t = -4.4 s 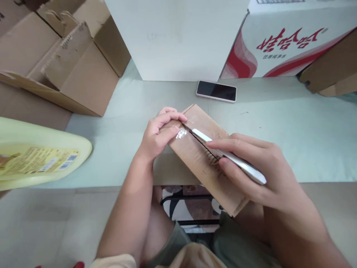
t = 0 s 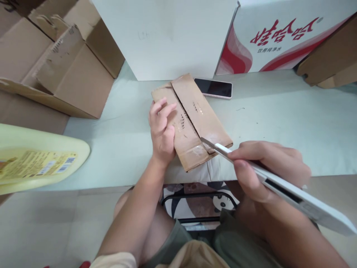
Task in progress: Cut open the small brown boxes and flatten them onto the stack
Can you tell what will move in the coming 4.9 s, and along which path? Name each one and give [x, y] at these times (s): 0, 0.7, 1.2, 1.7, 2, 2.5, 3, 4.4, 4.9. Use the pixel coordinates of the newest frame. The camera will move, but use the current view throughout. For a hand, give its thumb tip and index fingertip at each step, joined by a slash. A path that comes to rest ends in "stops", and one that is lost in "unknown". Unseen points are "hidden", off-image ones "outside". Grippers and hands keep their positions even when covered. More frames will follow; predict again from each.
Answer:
small brown cardboard box: [191, 122] [192, 122] [191, 123] [192, 122] [180, 122] [175, 117] [164, 112] [176, 128] [180, 136]
white utility knife: [279, 186] [273, 182] [274, 177] [291, 133] [231, 138] [221, 134] [213, 133] hidden hidden
left hand: [171, 128]/[176, 106] [172, 127]/[178, 110] [172, 125]/[178, 110] [165, 120]/[172, 108] [156, 115]/[159, 105] [158, 150]/[135, 118] [137, 139]/[133, 139] [149, 152]/[145, 144] [150, 141]/[142, 131]
right hand: [234, 160]/[232, 168] [231, 158]/[229, 168] [231, 154]/[229, 168] [274, 129]/[266, 125] [216, 147]/[216, 130] [203, 143]/[207, 125] [211, 145]/[202, 137] [212, 135]/[217, 122] [231, 127]/[229, 125]

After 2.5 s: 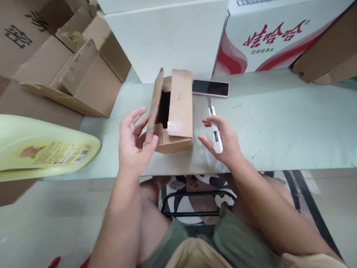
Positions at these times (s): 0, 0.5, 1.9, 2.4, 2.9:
small brown cardboard box: [172, 112] [165, 110] [173, 123] [178, 130] [165, 127]
left hand: [157, 139]/[139, 113] [140, 134]/[138, 134] [150, 142]/[147, 136] [152, 135]/[145, 127] [126, 121]/[129, 126]
right hand: [198, 136]/[203, 121] [208, 140]/[200, 134] [205, 128]/[212, 118] [223, 121]/[223, 121] [216, 123]/[216, 132]

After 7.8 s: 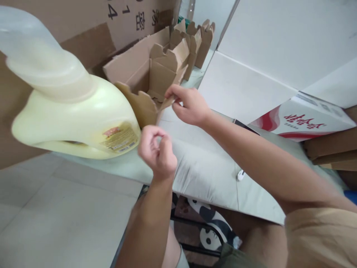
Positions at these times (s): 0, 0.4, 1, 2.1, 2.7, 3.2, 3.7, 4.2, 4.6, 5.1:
small brown cardboard box: [142, 89] [228, 135] [255, 158] hidden [246, 148] [233, 154] [232, 154] [235, 151] stops
white utility knife: [241, 174] [241, 174] [241, 174] [241, 174] [241, 174] [241, 174] [249, 158] [347, 181] [325, 195] [327, 194]
left hand: [167, 134]/[165, 140] [169, 126]/[169, 123] [230, 127]/[230, 128] unknown
right hand: [175, 105]/[164, 100] [268, 152]/[265, 145] [266, 188]/[276, 161] [263, 189]/[262, 160] [270, 181]/[265, 167] [267, 161]/[257, 155] [250, 166]/[242, 159] [330, 193]/[327, 176] [319, 188]/[289, 178] [320, 185]/[287, 180]

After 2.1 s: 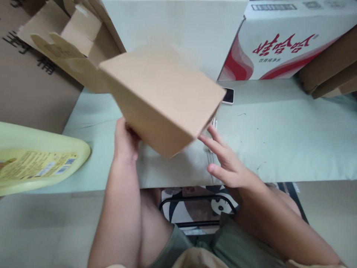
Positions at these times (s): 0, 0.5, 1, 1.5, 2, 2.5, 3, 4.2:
small brown cardboard box: hidden [192, 122] [177, 136] [176, 136] [183, 130] [182, 130] [183, 130] [185, 123]
white utility knife: [212, 141] [212, 141] [212, 141] [213, 128] [289, 132] [264, 161] [266, 159] [236, 137]
right hand: [204, 170]/[193, 135] [214, 157]/[208, 140] [224, 128]/[218, 122] [215, 138]/[208, 132] [264, 159]/[262, 133] [251, 155]/[222, 150] [248, 151]/[222, 152] [226, 141]/[218, 132]

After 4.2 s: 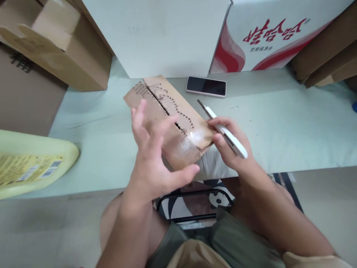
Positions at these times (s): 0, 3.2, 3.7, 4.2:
small brown cardboard box: [172, 119] [180, 172] [169, 157] [157, 114]
right hand: [214, 136]/[207, 126] [213, 132]/[206, 120] [232, 111]/[216, 124] [215, 123]/[205, 119]

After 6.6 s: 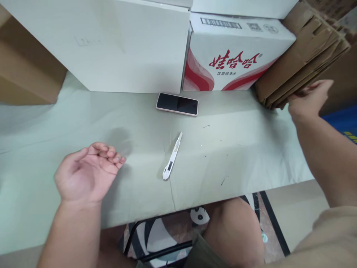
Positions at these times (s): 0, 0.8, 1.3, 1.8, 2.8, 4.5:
small brown cardboard box: [25, 63] [25, 63] [25, 63] [25, 63] [8, 84] [131, 171]
left hand: [88, 151]/[100, 152] [46, 160]/[64, 162] outside outside outside [49, 172]/[52, 143]

